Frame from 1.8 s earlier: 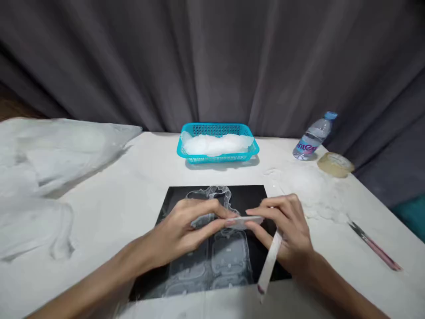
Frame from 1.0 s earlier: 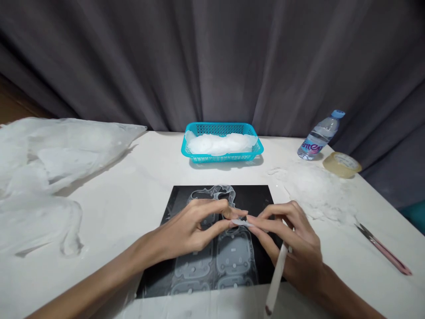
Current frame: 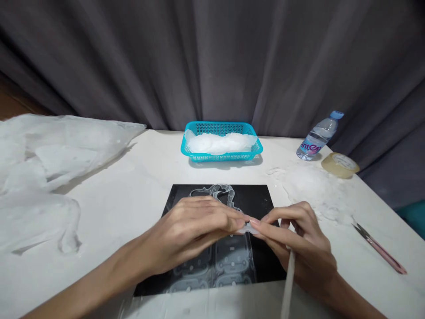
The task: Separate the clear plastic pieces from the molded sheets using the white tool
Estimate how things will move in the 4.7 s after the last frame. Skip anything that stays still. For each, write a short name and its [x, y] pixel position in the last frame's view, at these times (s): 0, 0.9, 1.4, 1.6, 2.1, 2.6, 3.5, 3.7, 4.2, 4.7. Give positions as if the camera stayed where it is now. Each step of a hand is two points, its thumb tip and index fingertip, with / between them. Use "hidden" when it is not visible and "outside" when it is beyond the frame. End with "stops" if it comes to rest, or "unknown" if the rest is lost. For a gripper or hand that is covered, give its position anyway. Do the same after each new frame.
white flat tool: [289, 284] [250, 245] [279, 231] [254, 249] [228, 244] [226, 247] [230, 257] [233, 263] [240, 209] [233, 238]
clear molded plastic sheet: [215, 257] [212, 247] stops
clear plastic piece: hidden [197, 220] [197, 220] [197, 220] [197, 220] [197, 220] [197, 220] [197, 220] [199, 210] [188, 215]
left hand: [232, 229]/[250, 238] [194, 194]/[196, 189] [198, 248]/[208, 211] [198, 252]/[208, 208] [199, 254]/[208, 209] [200, 253]/[209, 208] [201, 251]/[209, 208] [201, 252]/[209, 203] [205, 238]/[197, 183] [200, 217]/[195, 209]
right hand: [265, 225]/[252, 223] [235, 228]/[237, 228] [266, 204]/[256, 203] [236, 240]/[216, 238] [206, 243]/[199, 245] [207, 244]/[197, 247] [208, 242]/[198, 231] [208, 243]/[194, 234] [212, 205]/[204, 203] [217, 207]/[206, 200]

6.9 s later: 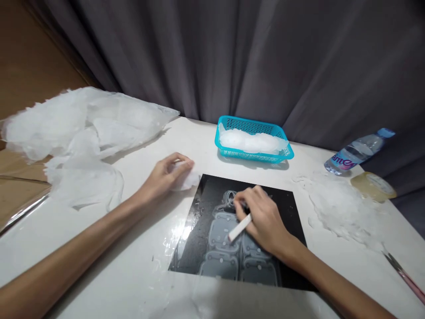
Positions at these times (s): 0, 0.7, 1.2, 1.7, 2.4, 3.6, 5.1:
white flat tool: [242, 225] [251, 215] [265, 223] [262, 223] [270, 221] [276, 216] [270, 235]
clear plastic piece: [187, 177] [221, 207] [226, 209] [224, 207] [233, 209] [243, 212] [235, 220]
left hand: [198, 163]/[192, 167] [221, 194]/[218, 200] [225, 198]/[222, 203] [223, 192]/[219, 197] [226, 208]/[223, 210] [244, 224]/[238, 211] [236, 217]/[239, 216]
right hand: [239, 203]/[236, 205] [231, 205]/[228, 204] [239, 216]/[237, 212] [239, 217]/[240, 211] [247, 208]/[248, 208] [250, 209]/[252, 209] [246, 222]/[244, 221]

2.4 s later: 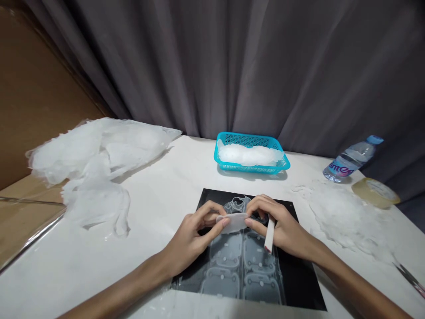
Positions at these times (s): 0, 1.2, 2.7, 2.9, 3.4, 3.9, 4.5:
white flat tool: [270, 233] [275, 228] [270, 247] [271, 247] [265, 255] [275, 243] [301, 139]
clear molded plastic sheet: [242, 258] [242, 258] [242, 258] [242, 258] [242, 258] [242, 258] [244, 246]
clear plastic piece: [233, 222] [243, 225] [235, 233] [235, 231] [237, 233] [238, 231] [266, 139]
left hand: [227, 221]/[224, 223] [244, 237]/[239, 224] [236, 230]/[239, 229] [236, 227]/[238, 229] [239, 233]/[241, 234] [235, 224]/[232, 227] [249, 292]/[260, 257]
right hand: [247, 220]/[248, 221] [249, 222]/[252, 222] [246, 235]/[244, 234] [248, 231]/[247, 232] [245, 238]/[242, 236] [247, 244]/[242, 218] [274, 136]/[271, 136]

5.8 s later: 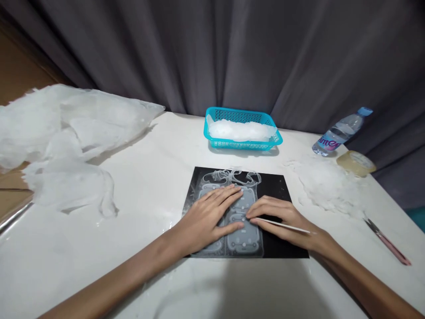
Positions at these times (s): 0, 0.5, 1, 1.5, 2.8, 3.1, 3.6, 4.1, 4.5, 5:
white flat tool: [280, 225] [278, 226] [283, 240] [278, 249] [263, 220] [264, 222] [262, 239] [269, 215] [256, 240] [253, 235]
clear plastic piece: [243, 203] [243, 203] [243, 203] [243, 203] [228, 200] [229, 210] [225, 204] [221, 202] [221, 202] [227, 116]
left hand: [243, 226]/[244, 194] [243, 227]/[244, 204] [242, 227]/[240, 211] [244, 227]/[243, 194] [237, 193]/[225, 189] [243, 199]/[240, 202] [228, 186]/[224, 195] [229, 186]/[227, 192] [229, 186]/[225, 190] [234, 113]/[228, 101]
right hand: [256, 222]/[248, 222] [257, 223]/[247, 222] [259, 222]/[247, 223] [251, 226]/[236, 214] [245, 204]/[247, 188] [244, 206]/[240, 197] [251, 209]/[246, 209] [261, 194]/[259, 188] [239, 227]/[241, 211] [245, 209]/[246, 215]

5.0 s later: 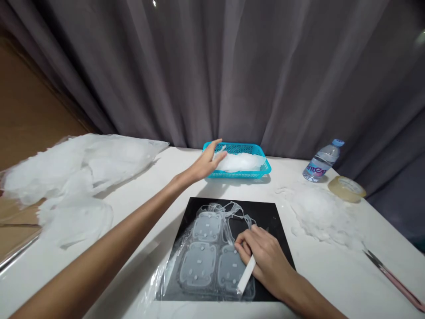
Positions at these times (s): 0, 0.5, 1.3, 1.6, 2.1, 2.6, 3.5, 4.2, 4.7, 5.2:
white flat tool: [247, 273] [268, 223] [236, 253] [237, 254] [234, 267] [233, 276] [255, 219] [227, 244] [221, 253] [239, 225]
clear molded plastic sheet: [218, 252] [220, 252] [216, 256] [216, 256] [216, 256] [216, 256] [216, 256] [216, 259] [218, 263] [224, 246]
clear plastic piece: [208, 227] [207, 229] [203, 232] [203, 232] [203, 232] [203, 232] [204, 219] [199, 234] [201, 240] [186, 215]
left hand: [227, 152]/[223, 141] [206, 257]/[218, 224] [204, 262]/[216, 221] [204, 261]/[216, 220] [205, 262]/[217, 221] [204, 262]/[216, 220] [211, 219]/[213, 220] [214, 224]/[210, 228] [215, 225]/[210, 231] [191, 198]/[189, 202]
right hand: [239, 243]/[240, 249] [264, 207]/[263, 206] [212, 250]/[210, 250] [213, 251]/[209, 253] [210, 255]/[205, 254] [214, 255]/[206, 249] [224, 209]/[212, 203] [217, 225]/[214, 224] [216, 227]/[218, 231] [234, 207]/[234, 203]

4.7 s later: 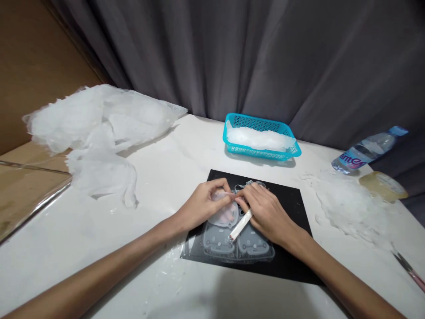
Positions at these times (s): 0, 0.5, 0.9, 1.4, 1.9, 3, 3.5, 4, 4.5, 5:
white flat tool: [242, 224] [262, 201] [255, 225] [272, 205] [282, 199] [317, 187] [305, 240] [304, 245] [305, 263] [304, 275]
clear molded plastic sheet: [238, 232] [245, 218] [244, 226] [245, 223] [247, 224] [245, 212] [247, 205] stops
clear plastic piece: [223, 209] [210, 182] [224, 201] [235, 200] [248, 202] hidden hidden hidden hidden hidden
left hand: [237, 197]/[231, 201] [215, 165]/[211, 170] [232, 184]/[227, 191] [235, 193]/[234, 202] [236, 231]/[238, 200] [249, 228]/[253, 201] [251, 246]/[261, 232] [249, 249]/[264, 232] stops
right hand: [238, 199]/[238, 203] [257, 182]/[257, 178] [238, 205]/[237, 201] [246, 192]/[242, 197] [256, 187]/[249, 190] [317, 170]/[271, 175] [276, 232]/[270, 230] [275, 236]/[268, 234] [274, 237]/[265, 233] [272, 240]/[258, 234]

